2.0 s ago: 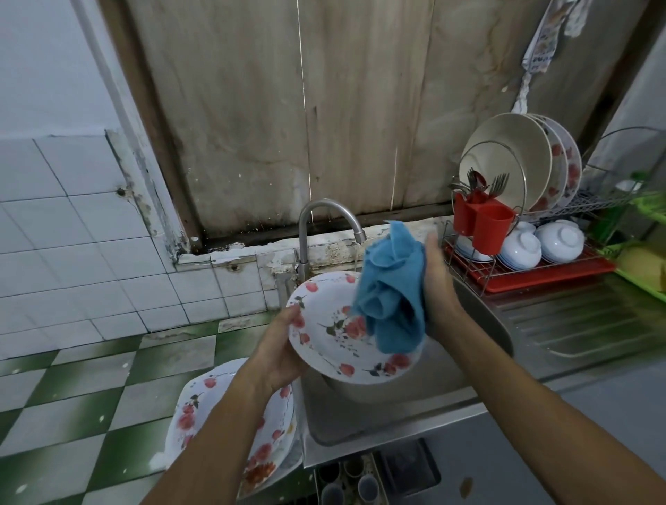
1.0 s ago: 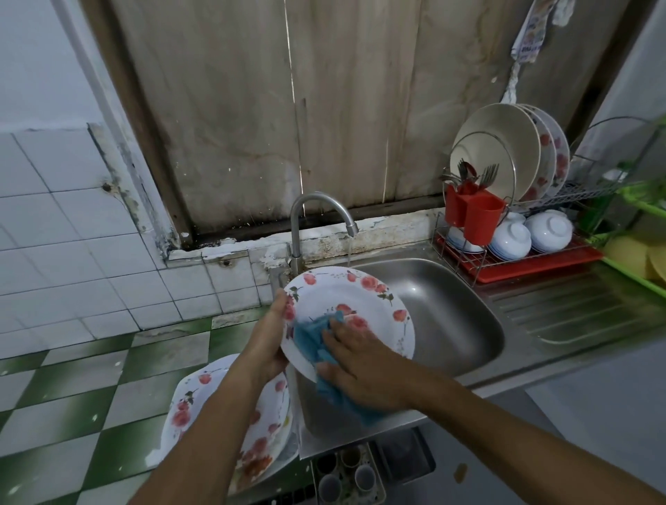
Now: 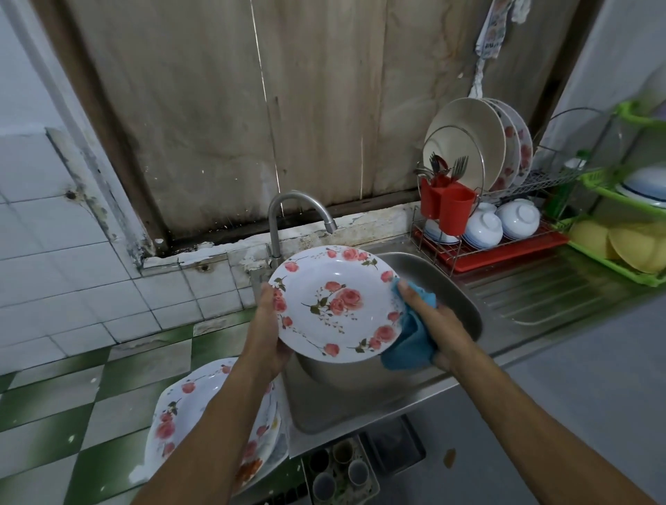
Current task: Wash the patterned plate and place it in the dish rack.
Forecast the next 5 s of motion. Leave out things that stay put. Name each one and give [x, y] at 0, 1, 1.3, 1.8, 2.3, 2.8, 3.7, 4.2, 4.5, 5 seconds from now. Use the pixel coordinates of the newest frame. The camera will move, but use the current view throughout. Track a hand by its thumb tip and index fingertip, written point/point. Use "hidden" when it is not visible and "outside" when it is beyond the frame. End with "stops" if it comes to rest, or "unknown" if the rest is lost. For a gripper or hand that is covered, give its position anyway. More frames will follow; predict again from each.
blue dish cloth: [412, 331] outside [665, 77] [556, 132] [583, 134] [458, 222] [262, 393] [276, 367] [271, 368] [226, 348]
white deep plate with red roses: [337, 304] [661, 158] [605, 91] [525, 121] [523, 139] stops
white deep plate with red roses: [213, 421] [213, 421] [213, 421] [213, 421] [213, 421] [213, 421] [219, 420] [188, 415] [209, 377] [234, 343]
left hand: [270, 285]/[296, 282] [593, 184]/[587, 175] [564, 151]/[547, 141] [533, 165]/[518, 146] [541, 162]/[531, 140] [425, 223]/[423, 220] [193, 449]/[150, 458] [141, 411]/[132, 418] [184, 377]/[175, 384] [165, 326]/[190, 326]
right hand: [400, 288]/[398, 304] outside [650, 92]/outside [548, 141]/[562, 138] [570, 145]/[588, 142] [445, 216]/[452, 207] [249, 353]/[253, 359] [268, 324]/[270, 332] [267, 318]/[265, 330] [221, 289]/[258, 252]

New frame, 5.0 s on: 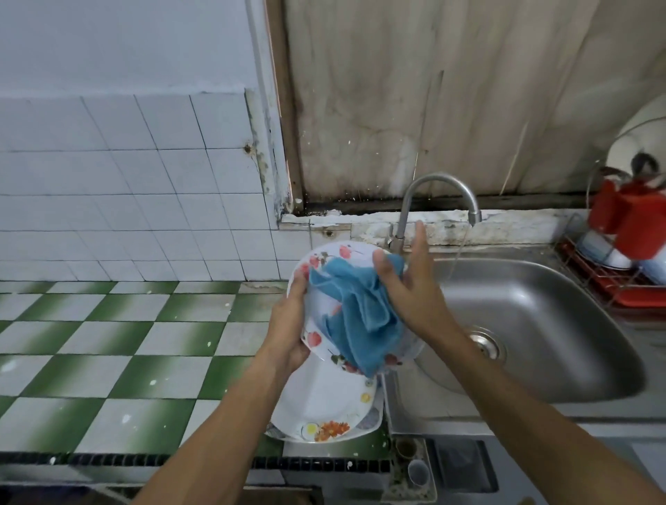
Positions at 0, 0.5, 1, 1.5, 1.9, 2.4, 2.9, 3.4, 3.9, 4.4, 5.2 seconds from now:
blue dish cloth: [361, 309] [379, 359] [378, 365] [377, 376] [386, 299] [438, 315] [396, 289] [404, 335] [461, 292] [480, 331] [471, 363]
white deep plate with red roses: [354, 307] [395, 304] [406, 306] [402, 306] [433, 319] [386, 282] [403, 298] [380, 296] [408, 314] [408, 308] [455, 340]
left hand: [308, 274]/[324, 280] [334, 267]/[354, 284] [342, 265]/[369, 280] [343, 263]/[365, 278] [367, 262]/[393, 283] [320, 256]/[347, 281] [338, 264]/[378, 278] [328, 277]/[346, 274] [341, 245]/[372, 262] [361, 298]/[378, 302] [405, 288]/[422, 307]
right hand: [375, 252]/[404, 226] [373, 335]/[364, 302] [365, 328]/[362, 292] [364, 328]/[364, 295] [385, 275]/[401, 254] [410, 292]/[417, 287] [378, 303]/[375, 279] [427, 288]/[427, 278] [453, 225]/[446, 267] [472, 255]/[474, 298] [481, 325]/[494, 293]

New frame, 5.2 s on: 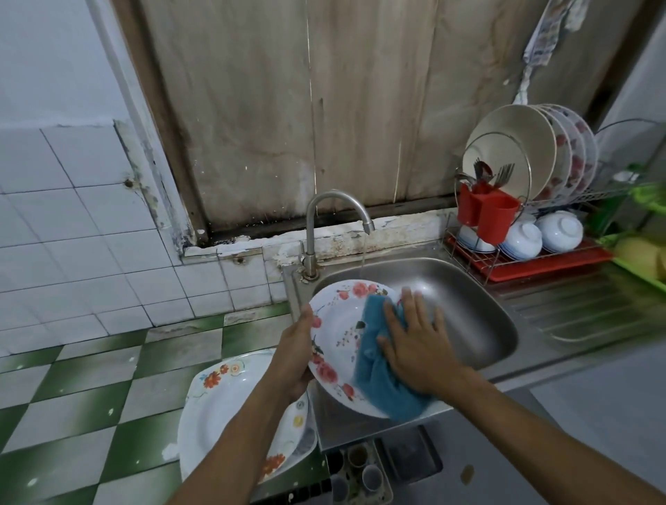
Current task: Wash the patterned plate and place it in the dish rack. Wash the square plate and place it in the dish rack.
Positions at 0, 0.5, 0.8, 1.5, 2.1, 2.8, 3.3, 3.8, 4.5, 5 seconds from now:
blue dish cloth: [381, 364] [426, 360] [546, 326] outside [650, 89] [646, 153] [549, 233] [460, 290] [432, 300] [425, 294]
white deep plate with red roses: [362, 347] [409, 328] [469, 315] outside [592, 115] [588, 141] [608, 142] stops
left hand: [312, 307]/[331, 322] [353, 289]/[373, 308] [419, 276]/[441, 286] outside [610, 173]/[612, 145] [626, 171]/[629, 149] [554, 268]/[534, 211] [446, 291]/[438, 273] [422, 301]/[422, 279] [402, 302]/[401, 301]
right hand: [382, 328]/[392, 296] [417, 337]/[439, 299] [532, 300]/[529, 300] outside [638, 119]/[662, 86] [649, 147]/[665, 126] [555, 209]/[537, 220] [453, 284]/[442, 282] [433, 329]/[430, 318] [419, 303]/[415, 305]

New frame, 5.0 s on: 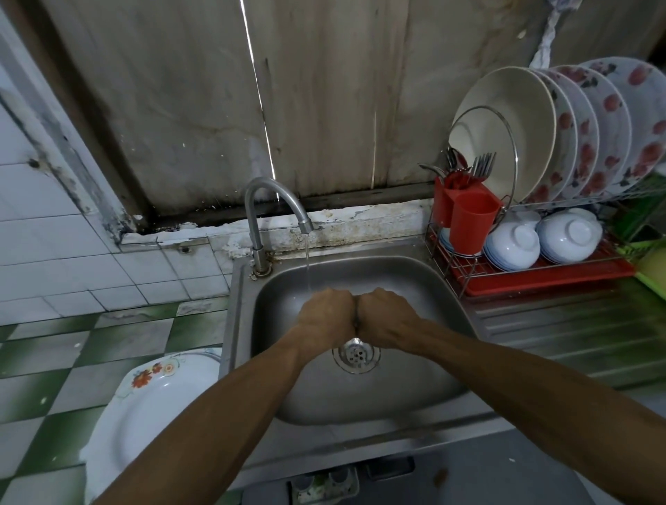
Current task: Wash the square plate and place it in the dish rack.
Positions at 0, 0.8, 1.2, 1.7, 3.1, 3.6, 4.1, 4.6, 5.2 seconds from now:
blue dish cloth: [361, 314] [350, 302] [325, 312] [373, 298] [393, 317] [375, 328] [377, 335] [371, 347] [353, 336]
left hand: [340, 318]/[341, 315] [328, 282]/[340, 285] [344, 279]/[330, 263] [353, 263]/[353, 281] [311, 319]/[321, 299] [284, 290]/[287, 281] [309, 306]/[298, 323] [364, 287]/[368, 317] [349, 309]/[357, 316]
right hand: [363, 319]/[360, 320] [359, 279]/[355, 291] [344, 289]/[340, 280] [416, 232]/[397, 250] [454, 286]/[434, 266] [462, 273]/[470, 273] [459, 308]/[477, 307] [388, 293]/[378, 275] [391, 339]/[380, 321]

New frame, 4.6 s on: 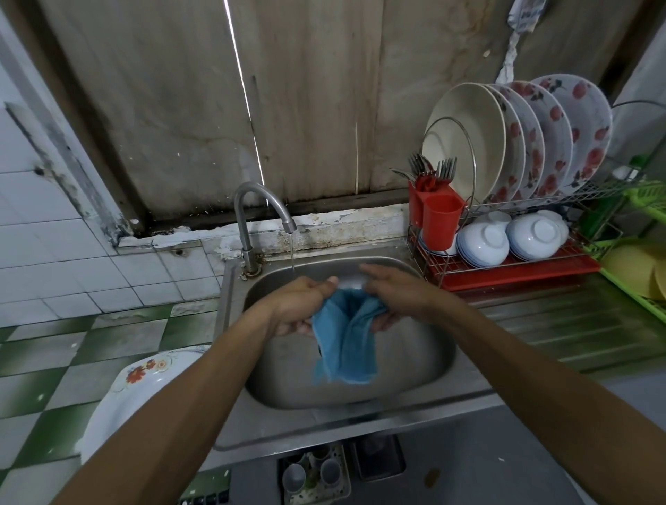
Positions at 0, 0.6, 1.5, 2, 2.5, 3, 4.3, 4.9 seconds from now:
blue dish cloth: [347, 333] [328, 321] [278, 304] [244, 337] [163, 367] [179, 375] [301, 312] [339, 336]
white plate with orange flowers: [151, 411] [151, 411] [151, 411] [151, 411] [151, 411] [165, 415] [230, 311] [293, 336]
left hand: [340, 278]/[344, 306] [322, 295]/[331, 303] [273, 295]/[283, 290] [214, 321]/[229, 326] [133, 364]/[131, 378] [111, 431]/[82, 429] [206, 285]/[216, 262] [239, 283]/[265, 289]
right hand: [362, 283]/[355, 269] [362, 324]/[353, 309] [288, 299]/[295, 300] [240, 326]/[233, 324] [145, 352]/[158, 351] [161, 363]/[185, 356] [294, 297]/[308, 287] [334, 341]/[349, 317]

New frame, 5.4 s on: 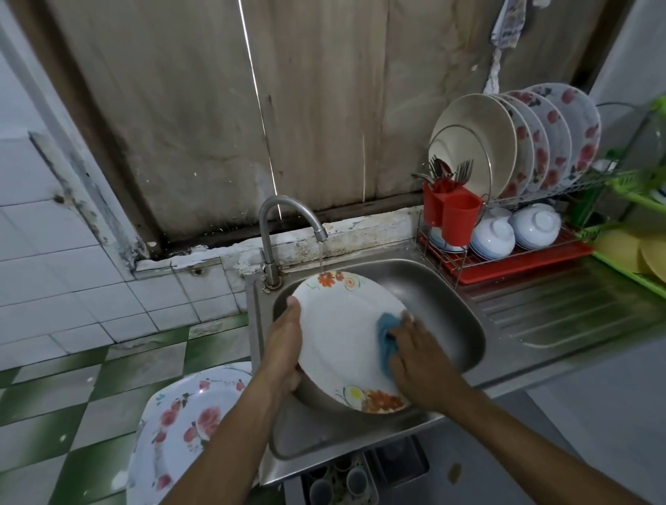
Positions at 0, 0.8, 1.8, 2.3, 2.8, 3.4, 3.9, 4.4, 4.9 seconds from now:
blue dish cloth: [388, 340] [455, 294] [390, 340] [432, 301] [469, 317] [424, 353] [414, 338] [592, 338] outside
white plate with orange flowers: [351, 342] [384, 321] [365, 317] [378, 330] [399, 324] [407, 330] [425, 300] [491, 300] outside
left hand: [292, 294]/[315, 297] [303, 286]/[324, 304] [300, 294]/[320, 293] [306, 261]/[341, 279] [342, 314]/[359, 316] [339, 293]/[367, 301] [362, 274]/[387, 280] [417, 271]/[438, 269] [623, 212]/[608, 204]
right hand: [389, 347]/[390, 325] [430, 270]/[442, 253] [398, 327]/[400, 304] [424, 255]/[415, 270] [465, 266]/[445, 296] [419, 367]/[409, 328] [397, 337]/[377, 317] [569, 298]/[567, 301] outside

